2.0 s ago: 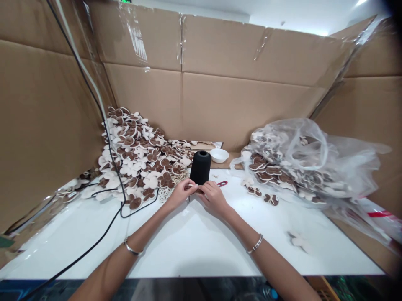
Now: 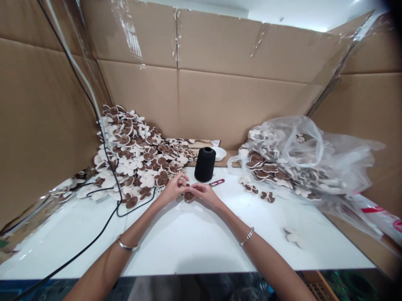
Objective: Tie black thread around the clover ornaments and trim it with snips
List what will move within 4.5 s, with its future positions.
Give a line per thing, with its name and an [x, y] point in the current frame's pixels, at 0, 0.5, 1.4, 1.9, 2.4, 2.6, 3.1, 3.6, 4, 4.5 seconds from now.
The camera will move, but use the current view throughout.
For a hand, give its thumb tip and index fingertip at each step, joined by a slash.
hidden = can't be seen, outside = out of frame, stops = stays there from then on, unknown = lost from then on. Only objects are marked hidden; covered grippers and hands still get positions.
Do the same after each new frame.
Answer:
red thread snips: [217, 182] [217, 182] [217, 182] [215, 185] [214, 187] [213, 188] [218, 193] [211, 193] [210, 194] [208, 189]
brown and white clover ornament: [189, 194] [191, 188] [191, 187] [189, 187] [193, 188] [195, 190] [198, 195] stops
left hand: [192, 189]/[188, 182] [192, 182]/[187, 185] [193, 185]/[185, 190] [193, 185]/[189, 188] [196, 187]/[192, 190] [198, 191]/[196, 191] [200, 197]/[199, 193] [199, 198]/[192, 193] stops
right hand: [191, 189]/[189, 191] [194, 186]/[194, 187] [195, 185]/[194, 187] [210, 181]/[205, 179] [223, 190]/[218, 184] [221, 194]/[218, 187] [214, 189]/[218, 192] [204, 189]/[214, 198] [202, 189]/[212, 200] [203, 183]/[210, 194]

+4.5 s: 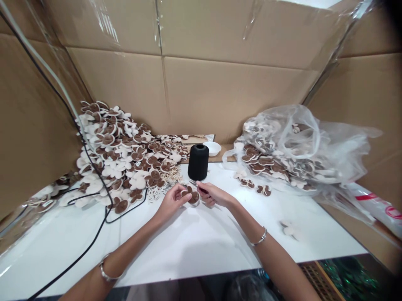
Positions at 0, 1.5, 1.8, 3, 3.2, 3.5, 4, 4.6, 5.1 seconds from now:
red thread snips: [200, 189] [205, 183] [209, 182] stops
brown and white clover ornament: [241, 178] [241, 178] [232, 180] [187, 190] [185, 192] [186, 194] [184, 196] [185, 193] [186, 197]
left hand: [191, 196]/[185, 195] [175, 182]/[185, 182] [178, 185]/[187, 184] [189, 194]/[181, 195] [189, 196]/[181, 196] [189, 198]/[182, 199] [182, 192]/[181, 195] [183, 187]/[184, 195] [187, 188]/[186, 195]
right hand: [196, 181]/[205, 193] [211, 181]/[211, 184] [238, 174]/[237, 170] [186, 189]/[190, 190] [186, 189]/[192, 190] [184, 193]/[190, 194] [184, 188]/[186, 195] [186, 184]/[185, 192] [188, 184]/[186, 195]

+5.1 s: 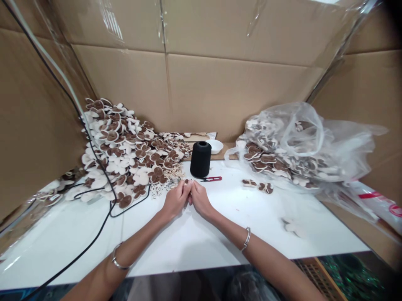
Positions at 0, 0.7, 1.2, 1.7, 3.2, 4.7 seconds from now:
brown and white clover ornament: [189, 192] hidden hidden [186, 192] [178, 195] [192, 188]
right hand: [191, 180]/[189, 191] [190, 180]/[189, 194] [187, 181]/[189, 193] [187, 178]/[189, 190] [180, 182]/[182, 192] [193, 177]/[193, 186]

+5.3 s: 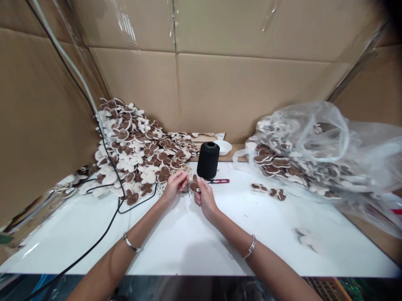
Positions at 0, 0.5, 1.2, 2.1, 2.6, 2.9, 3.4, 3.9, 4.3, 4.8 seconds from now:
red thread snips: [219, 181] [219, 181] [219, 181] [217, 184] [213, 184] [215, 185] [200, 179] [207, 176] [205, 178] [210, 176]
brown and white clover ornament: [194, 185] [190, 184] [193, 188] [182, 178] [182, 179] [183, 179] [186, 179] [186, 177] [192, 181] [192, 180]
left hand: [187, 173]/[188, 182] [196, 185]/[197, 178] [196, 190]/[198, 179] [187, 180]/[187, 175] [187, 180]/[188, 174] [189, 179]/[188, 172] [193, 181]/[191, 172] [189, 180]/[191, 170] [193, 186]/[197, 176] [194, 184]/[196, 175]
right hand: [198, 178]/[196, 185] [195, 183]/[193, 183] [197, 183]/[195, 186] [226, 189]/[223, 181] [219, 187]/[218, 185] [216, 187]/[218, 190] [200, 186]/[201, 187] [201, 180]/[204, 183] [199, 181]/[200, 185] [200, 180]/[201, 179]

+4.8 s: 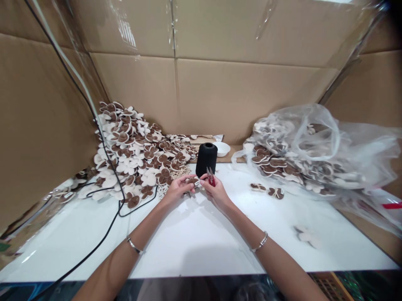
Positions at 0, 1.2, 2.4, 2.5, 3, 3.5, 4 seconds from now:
red thread snips: [210, 176] [202, 180] [205, 178] [205, 178] [206, 178] [207, 179] [200, 182]
right hand: [201, 181]/[202, 180] [198, 184]/[202, 187] [201, 182]/[206, 189] [200, 183]/[204, 189] [199, 182]/[205, 190] [200, 181]/[204, 186] [200, 180]/[201, 190]

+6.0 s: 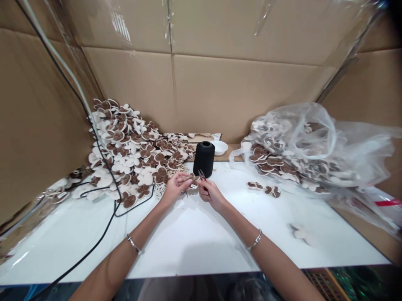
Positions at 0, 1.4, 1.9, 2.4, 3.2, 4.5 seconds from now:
brown and white clover ornament: [192, 181] [194, 188] stops
left hand: [192, 180]/[190, 176] [197, 182]/[193, 190] [197, 180]/[193, 188] [196, 182]/[195, 190] [196, 180]/[192, 191] [193, 179]/[187, 188]

